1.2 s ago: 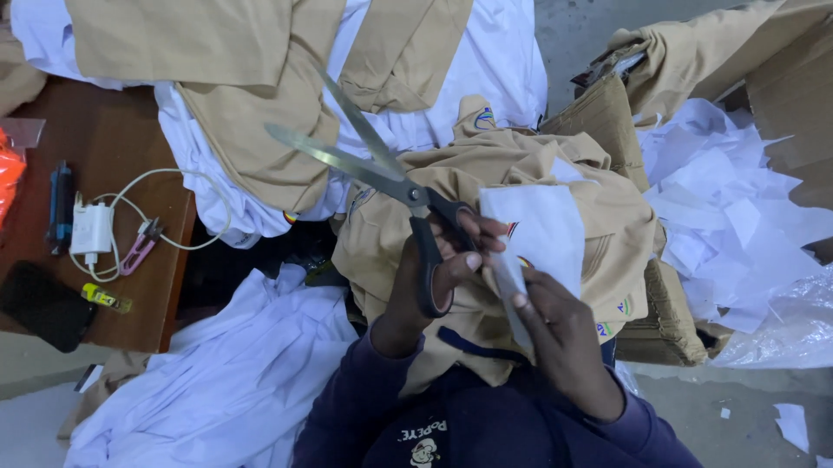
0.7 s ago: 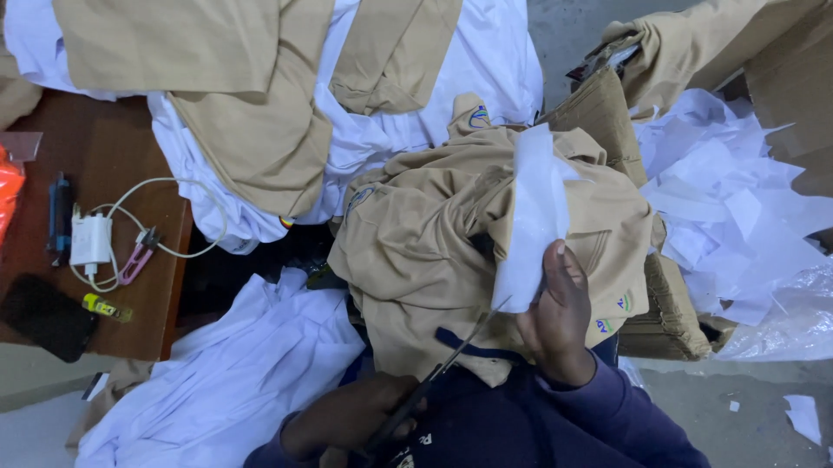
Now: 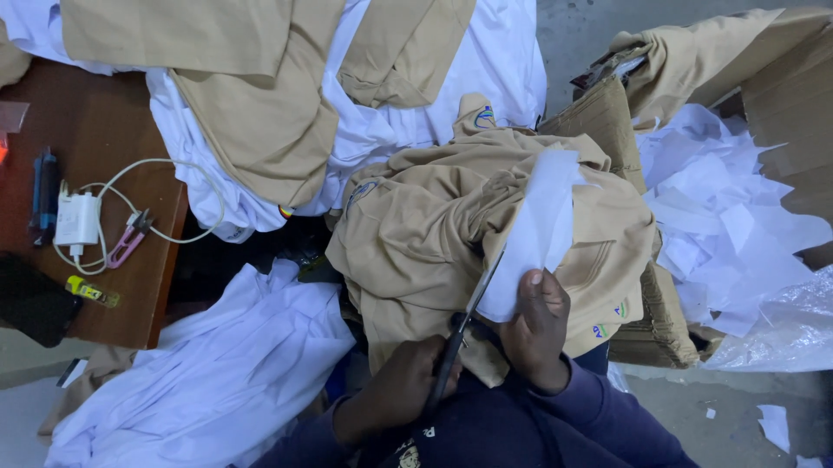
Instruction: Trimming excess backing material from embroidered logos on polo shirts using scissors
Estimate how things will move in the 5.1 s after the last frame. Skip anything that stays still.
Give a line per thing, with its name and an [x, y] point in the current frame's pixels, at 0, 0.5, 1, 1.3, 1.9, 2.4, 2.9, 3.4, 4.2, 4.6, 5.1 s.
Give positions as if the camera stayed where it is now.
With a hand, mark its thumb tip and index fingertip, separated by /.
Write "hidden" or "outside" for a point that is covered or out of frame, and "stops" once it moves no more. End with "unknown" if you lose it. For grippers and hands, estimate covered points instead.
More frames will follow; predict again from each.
black-handled scissors: [465, 321] [479, 286] [449, 228] [494, 159] [363, 191] [432, 250] [418, 212] [458, 216] [465, 327] [482, 298] [486, 302]
beige polo shirt: [469, 247] [464, 247] [480, 255] [506, 255] [495, 248] [492, 252] [498, 253] [510, 247] [491, 242] [482, 244] [476, 247]
white embroidery backing sheet: [534, 234] [533, 241] [529, 226] [525, 243] [497, 207] [508, 230] [537, 225] [538, 214] [573, 209] [558, 228] [557, 249]
strip of white backing: hidden hidden [504, 281] [726, 230] hidden hidden hidden hidden hidden hidden hidden
left hand: [459, 381]/[457, 371] [478, 341]/[474, 332] [480, 272]/[476, 273] [515, 216]/[483, 171] [454, 198]/[435, 178] [498, 289]/[492, 281] [479, 244]/[463, 233] [480, 257]/[464, 248] [447, 378]/[444, 363] [475, 347]/[470, 314] [475, 345]/[469, 330]
right hand: [537, 271]/[515, 299] [519, 286]/[502, 303] [527, 298]/[505, 292] [728, 244]/[712, 266] [508, 282]/[515, 255] [555, 200]/[584, 192] [572, 240]/[593, 221] [475, 269]/[484, 259] [579, 248]/[555, 246] [543, 278]/[518, 282] [527, 299]/[514, 294]

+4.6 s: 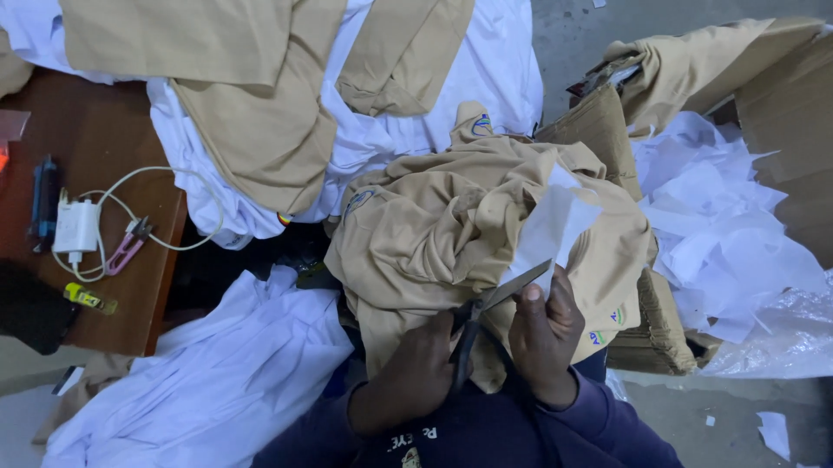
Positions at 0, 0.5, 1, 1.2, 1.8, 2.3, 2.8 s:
black-handled scissors: [476, 307] [481, 310] [453, 318] [444, 324] [437, 340] [449, 337] [453, 330]
white embroidery backing sheet: [549, 237] [550, 258] [550, 289] [547, 293] [561, 276] [549, 296] [519, 314]
left hand: [470, 355]/[465, 323] [469, 353]/[464, 338] [395, 336]/[398, 336] [385, 351]/[390, 338] [406, 382]/[410, 358] [420, 374]/[416, 358] [424, 372]/[421, 333]
right hand: [535, 287]/[511, 290] [520, 307]/[507, 302] [588, 304]/[572, 274] [563, 287]/[554, 303] [544, 315]/[561, 349] [526, 336]/[512, 322] [491, 354]/[484, 341]

